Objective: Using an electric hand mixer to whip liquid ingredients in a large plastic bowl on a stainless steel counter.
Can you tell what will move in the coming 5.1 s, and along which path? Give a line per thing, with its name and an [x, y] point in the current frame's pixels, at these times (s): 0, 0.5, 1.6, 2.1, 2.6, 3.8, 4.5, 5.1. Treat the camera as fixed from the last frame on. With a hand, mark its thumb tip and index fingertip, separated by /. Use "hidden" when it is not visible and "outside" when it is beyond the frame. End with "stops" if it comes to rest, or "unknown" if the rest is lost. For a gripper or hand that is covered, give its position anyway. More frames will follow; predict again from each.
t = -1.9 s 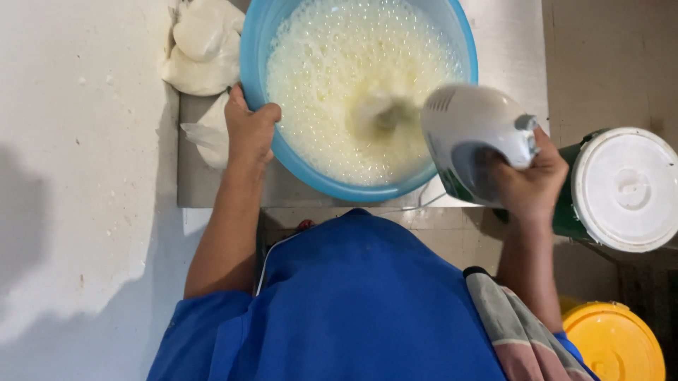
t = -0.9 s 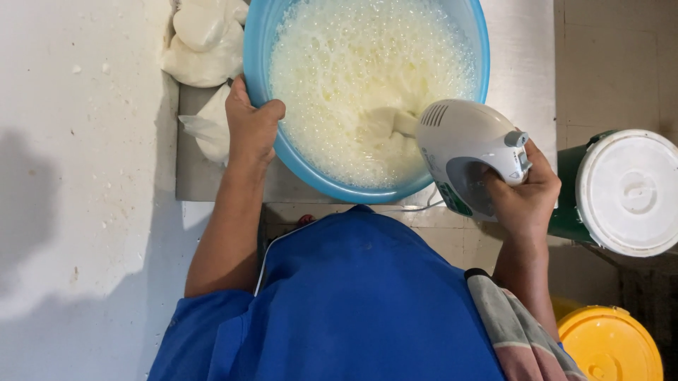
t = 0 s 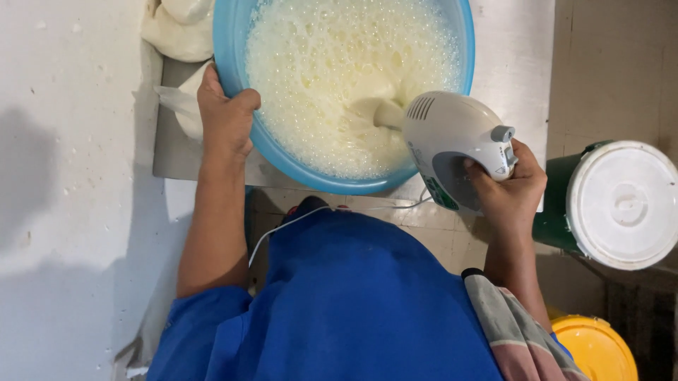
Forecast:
white electric hand mixer: [457, 146] [446, 135] [441, 68] [421, 91] [444, 94] [444, 48] [466, 86] [452, 111]
left hand: [255, 101]/[242, 70] [250, 109]/[236, 87] [256, 91]/[246, 59] [256, 91]/[246, 69] [252, 98]/[245, 70] [254, 99]/[243, 75] [253, 100]/[245, 73] [254, 96]/[246, 69]
right hand: [468, 161]/[489, 136] [470, 148]/[482, 117] [466, 71]/[477, 24] [453, 91]/[459, 41] [475, 89]/[484, 40] [468, 63]/[474, 35] [490, 89]/[507, 39] [480, 113]/[495, 64]

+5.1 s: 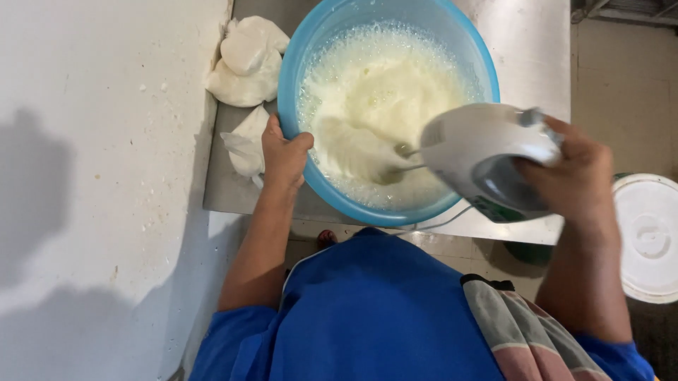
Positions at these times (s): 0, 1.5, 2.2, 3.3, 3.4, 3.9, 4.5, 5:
white electric hand mixer: [490, 158] [492, 158] [495, 91] [417, 110] [448, 135] [410, 105] [490, 148] [496, 151]
right hand: [518, 160]/[530, 118] [522, 172]/[538, 134] [513, 99]/[527, 63] [450, 112]/[459, 62] [472, 129]/[478, 85] [444, 101]/[451, 48] [518, 161]/[526, 113] [514, 167]/[544, 127]

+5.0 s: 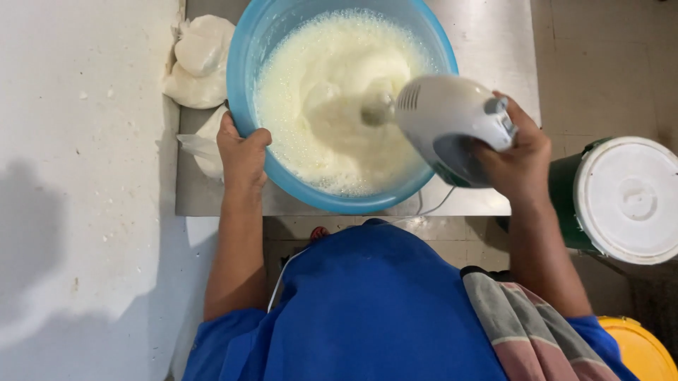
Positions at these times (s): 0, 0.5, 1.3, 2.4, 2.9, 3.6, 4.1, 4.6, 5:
white electric hand mixer: [453, 126] [464, 160] [465, 161] [461, 160] [467, 151] [457, 159] [454, 152] [440, 162] [440, 158]
large blue plastic bowl: [343, 96] [343, 98] [344, 100] [354, 89] stops
left hand: [270, 142]/[255, 115] [265, 138]/[253, 113] [263, 139]/[248, 111] [266, 108]/[261, 84] [266, 108]/[262, 84] [265, 110]/[261, 83] [266, 116]/[258, 93] [272, 115]/[257, 92] [273, 115]/[260, 91]
right hand: [474, 141]/[496, 96] [486, 164]/[502, 123] [476, 174]/[495, 161] [471, 177]/[492, 168] [478, 167]/[498, 152] [470, 173]/[490, 156] [463, 171]/[483, 153] [453, 170]/[475, 158] [449, 165]/[475, 151]

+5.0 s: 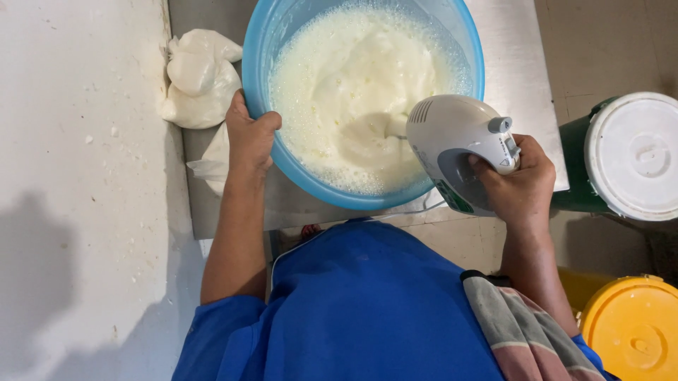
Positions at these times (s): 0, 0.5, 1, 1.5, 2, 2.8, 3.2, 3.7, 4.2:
white electric hand mixer: [461, 149] [462, 146] [462, 147] [462, 148] [478, 142] [474, 136] [476, 146] [492, 107] [470, 125]
left hand: [283, 126]/[267, 104] [275, 122]/[267, 97] [276, 123]/[267, 102] [276, 123]/[268, 97] [281, 119]/[272, 96] [273, 122]/[265, 93] [276, 119]/[268, 85] [279, 122]/[268, 98] [280, 126]/[269, 106]
right hand: [471, 155]/[498, 138] [473, 153]/[495, 135] [474, 154]/[496, 136] [473, 155]/[495, 139] [495, 149]/[511, 132] [495, 149]/[505, 130] [498, 151]/[507, 126] [509, 115]/[521, 88] [494, 121]/[502, 88]

